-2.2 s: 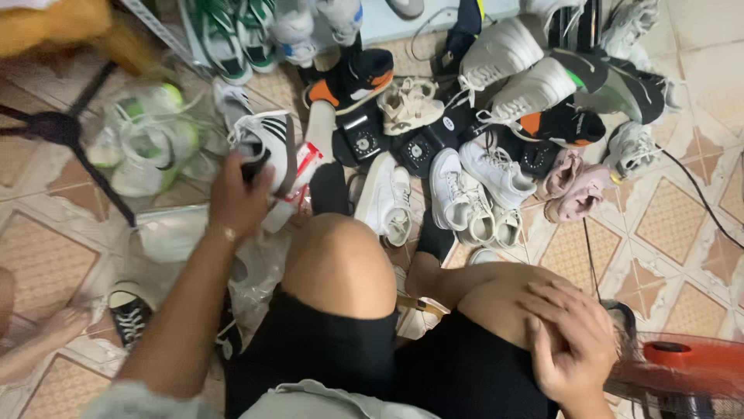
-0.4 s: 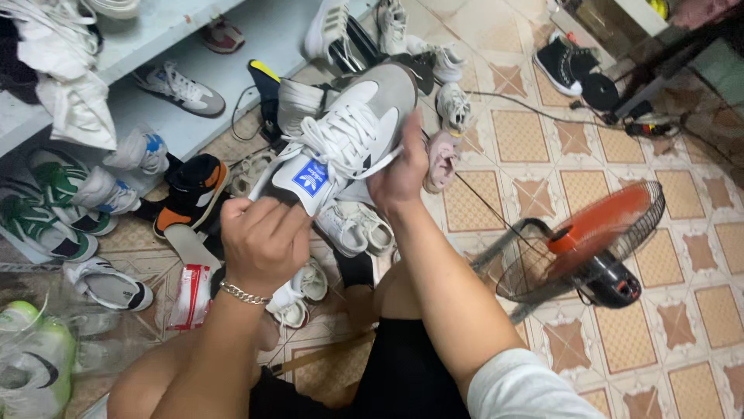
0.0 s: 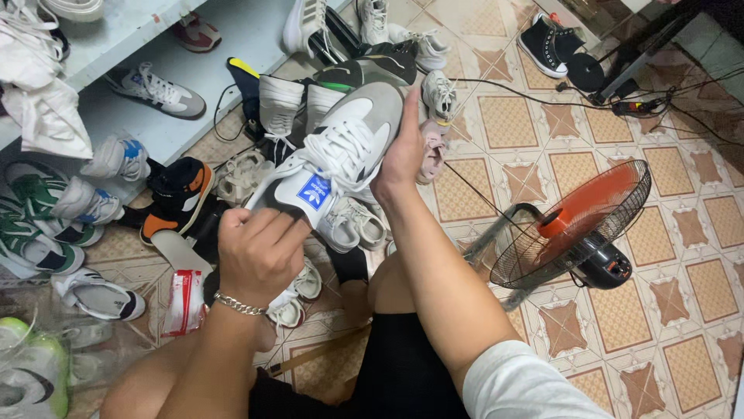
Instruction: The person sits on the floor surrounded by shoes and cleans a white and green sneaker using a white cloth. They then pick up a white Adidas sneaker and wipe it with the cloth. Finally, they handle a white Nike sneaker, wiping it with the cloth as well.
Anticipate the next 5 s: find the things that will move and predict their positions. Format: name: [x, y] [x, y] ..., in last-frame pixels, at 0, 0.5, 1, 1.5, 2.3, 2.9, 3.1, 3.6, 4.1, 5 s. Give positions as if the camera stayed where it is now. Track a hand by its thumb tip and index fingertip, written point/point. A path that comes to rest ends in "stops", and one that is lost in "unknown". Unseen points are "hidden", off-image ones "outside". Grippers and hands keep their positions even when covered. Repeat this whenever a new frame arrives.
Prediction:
white Adidas sneaker with black stripes: [337, 151] [327, 162] [320, 176] [335, 185] [266, 165] [278, 154] [275, 173] [288, 180] [457, 164] [463, 177]
left hand: [289, 225]/[302, 234] [297, 222]/[307, 234] [321, 218]/[310, 229] [322, 238]/[321, 238] [261, 217]/[230, 224] [303, 211]/[270, 225] [265, 182]/[265, 224] [311, 240]/[289, 243] [308, 227]/[309, 219] [325, 237]/[339, 224]
right hand: [411, 82]/[391, 86] [429, 95]/[376, 83] [451, 108]/[400, 113] [451, 107]/[414, 124] [296, 145]/[316, 125] [277, 164]/[294, 157] [280, 166]/[290, 166] [286, 203]/[313, 171] [459, 168]/[460, 163] [446, 309]/[467, 294]

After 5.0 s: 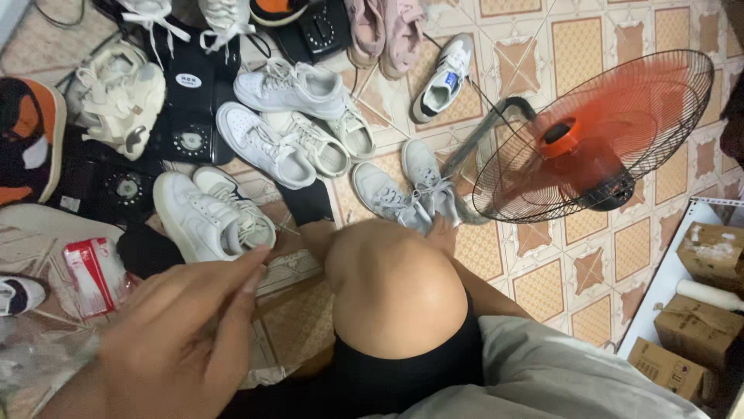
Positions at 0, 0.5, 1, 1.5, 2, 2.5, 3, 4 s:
pair of light grey sneakers: [407, 190] [401, 193] [421, 177] [395, 39] [391, 49] [384, 48] stops
left hand: [240, 276]/[259, 252] [254, 277]/[279, 242] [257, 287]/[282, 251] [260, 284]/[281, 241] [279, 293]/[299, 246] [306, 306]/[314, 250] [299, 324]/[315, 261] [217, 295]/[229, 263]
right hand: [414, 228]/[436, 210] [407, 218]/[425, 217] [430, 210]/[429, 210] [408, 71]/[423, 76] [399, 85]/[418, 81] [258, 14]/[256, 4] [305, 200]/[296, 173] [365, 192]/[316, 226]

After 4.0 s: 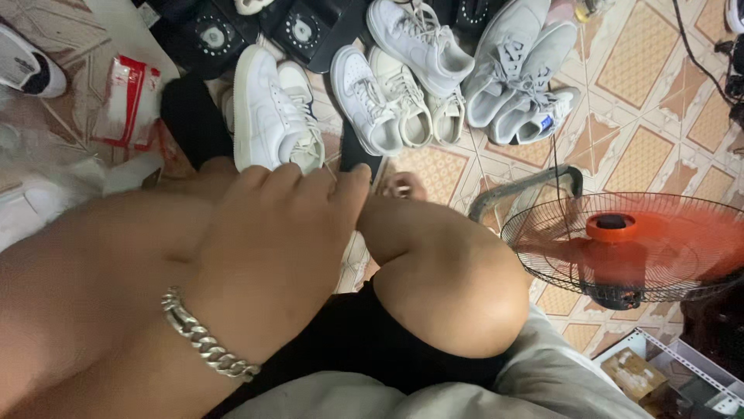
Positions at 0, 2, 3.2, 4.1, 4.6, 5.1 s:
red and white cotton packet: [130, 102] outside [236, 353] [4, 386] [29, 89] [29, 89]
white cotton wad: hidden hidden hidden [522, 336] [451, 258] [452, 243]
left hand: [322, 209]/[352, 186] outside [216, 265]/[219, 223] outside [129, 152]/[94, 130] [157, 162]/[121, 144]
right hand: [506, 193]/[415, 193] [346, 380]/[349, 352] outside [570, 363]/[552, 369] [443, 274]/[472, 255] [459, 251]/[499, 230]

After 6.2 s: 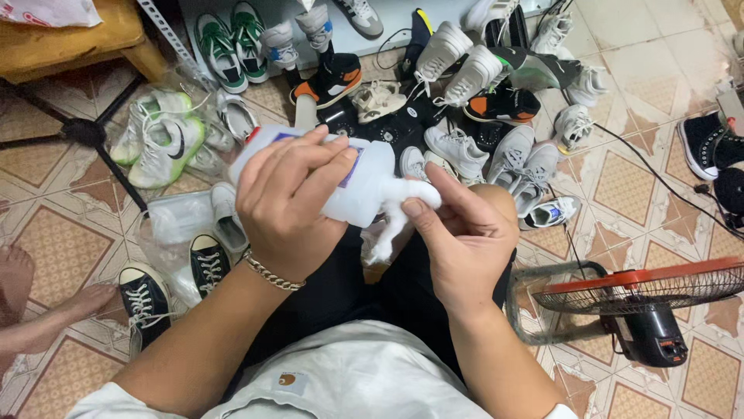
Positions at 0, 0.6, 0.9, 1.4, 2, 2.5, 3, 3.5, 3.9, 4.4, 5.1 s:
white cotton wad: [413, 200] [411, 197] [407, 198] [398, 190] [543, 143] [529, 159] [516, 174] [599, 264] [472, 250] [447, 287] [473, 368]
white plastic bottle with blue label: [320, 175] [302, 163] [298, 162] [331, 157] [260, 165] [265, 186] [265, 185] [266, 183] [266, 183] [266, 183] hidden
white Nike sneaker: [413, 165] [413, 165] [413, 165] [413, 165] [413, 165] [420, 182] [476, 124] [465, 225] [386, 250] [412, 276] [443, 300]
left hand: [343, 160]/[356, 156] [357, 156]/[365, 166] [350, 152]/[360, 167] [329, 150]/[345, 144] [277, 170]/[259, 160] [273, 196]/[261, 173] [307, 113]/[309, 113] [404, 233]/[420, 189] [363, 293]/[350, 248] [416, 329]/[399, 271] [456, 357]/[448, 316]
right hand: [413, 205]/[441, 170] [403, 207]/[423, 177] [398, 207]/[416, 177] [388, 201]/[406, 173] [535, 141]/[546, 134] [423, 235]/[425, 222] [503, 184]/[498, 177] [602, 269]/[588, 265] [479, 253]/[487, 234] [440, 288]/[447, 275] [462, 354]/[465, 342]

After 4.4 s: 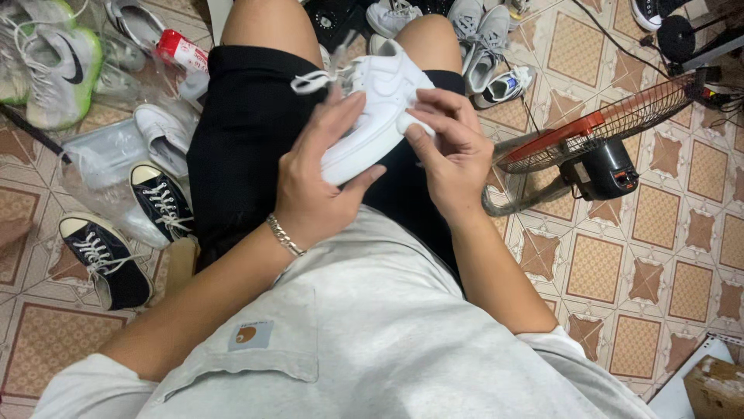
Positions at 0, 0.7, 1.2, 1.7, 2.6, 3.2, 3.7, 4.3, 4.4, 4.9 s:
white cotton wad: [413, 125] [449, 181] [468, 189] [490, 194] [528, 200] [494, 173] [471, 158] [442, 152] stops
white Nike sneaker: [374, 114] [410, 120] [431, 126] [441, 141] [447, 175] [391, 145] [381, 151] [356, 152] [344, 156] [358, 167]
left hand: [387, 166]/[357, 97] [430, 176]/[415, 120] [453, 190]/[436, 149] [456, 190]/[459, 158] [520, 203]/[499, 167] [452, 189]/[442, 113] [382, 183]/[392, 133] [329, 208]/[306, 104] [319, 212]/[287, 133] [349, 204]/[312, 163]
right hand: [406, 127]/[411, 111] [436, 168]/[438, 160] [445, 181]/[445, 172] [466, 182]/[464, 177] [520, 193]/[509, 188] [476, 162]/[476, 162] [473, 149]/[474, 140] [434, 141]/[432, 138] [432, 141]/[430, 140] [435, 145]/[430, 144]

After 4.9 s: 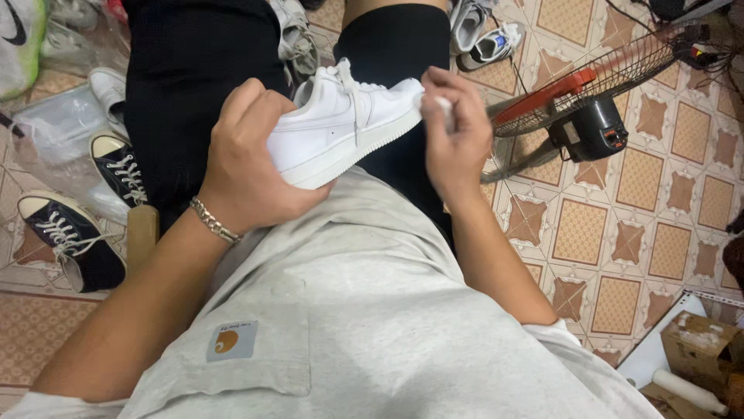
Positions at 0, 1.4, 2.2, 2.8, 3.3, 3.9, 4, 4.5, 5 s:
white cotton wad: [439, 111] [413, 167] [485, 155] [518, 142] [569, 95] [576, 12] [543, 16] [447, 33] [401, 42]
white Nike sneaker: [343, 126] [364, 139] [442, 121] [497, 117] [486, 61] outside outside outside outside
left hand: [335, 167]/[291, 122] [375, 163]/[316, 144] [473, 131]/[417, 119] [507, 146]/[469, 105] [483, 247]/[469, 167] outside outside outside outside
right hand: [425, 100]/[420, 100] [391, 153]/[389, 153] [470, 138]/[461, 134] [504, 119]/[497, 121] [570, 87]/[562, 94] outside/[585, 9] [542, 9]/[544, 15] [424, 89]/[430, 89] [395, 36]/[399, 37]

